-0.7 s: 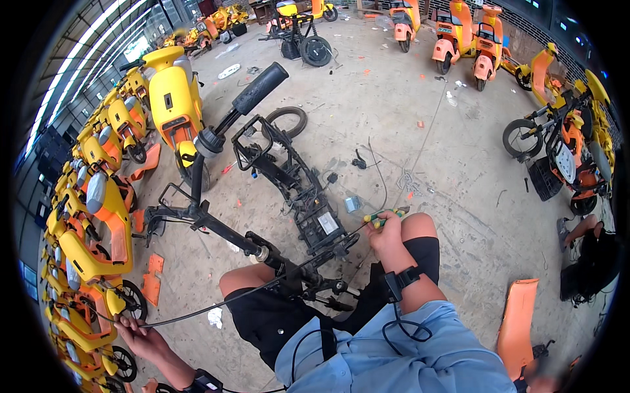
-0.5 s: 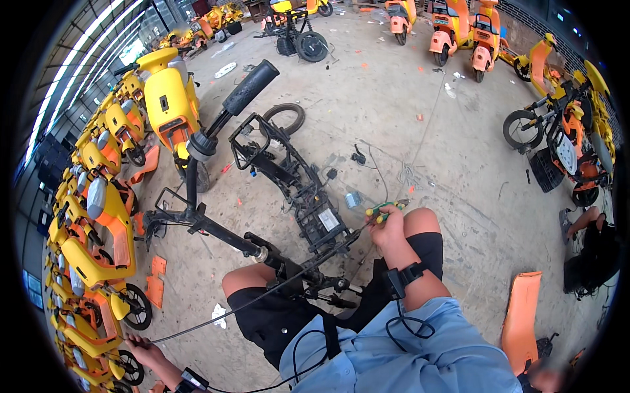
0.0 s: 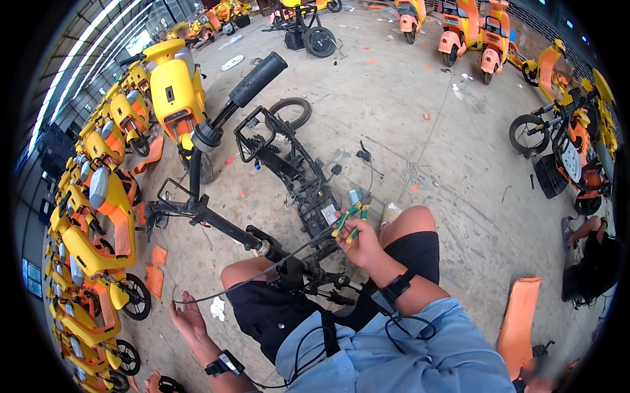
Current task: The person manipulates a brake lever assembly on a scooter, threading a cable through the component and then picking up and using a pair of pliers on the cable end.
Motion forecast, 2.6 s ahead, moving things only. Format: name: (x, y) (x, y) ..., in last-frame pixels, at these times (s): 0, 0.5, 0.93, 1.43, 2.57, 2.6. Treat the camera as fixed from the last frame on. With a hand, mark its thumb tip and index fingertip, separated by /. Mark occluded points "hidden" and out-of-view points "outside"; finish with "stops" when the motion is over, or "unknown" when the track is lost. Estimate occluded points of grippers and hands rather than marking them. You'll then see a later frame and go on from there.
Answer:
thin black brake cable: (251, 279) (261, 256) (247, 259) (244, 264) (245, 276) (244, 276)
green and yellow pliers: (351, 219) (329, 232) (358, 211) (361, 211) (343, 222) (338, 226)
left hand: (168, 301)/(175, 296) (222, 267)/(225, 261) (175, 281)/(179, 278) (180, 287)/(189, 282) (195, 276)/(207, 288) (197, 274)/(210, 286)
right hand: (347, 222)/(341, 212) (332, 242)/(315, 225) (353, 215)/(346, 204) (352, 218)/(347, 209) (336, 231)/(325, 226) (334, 233)/(322, 229)

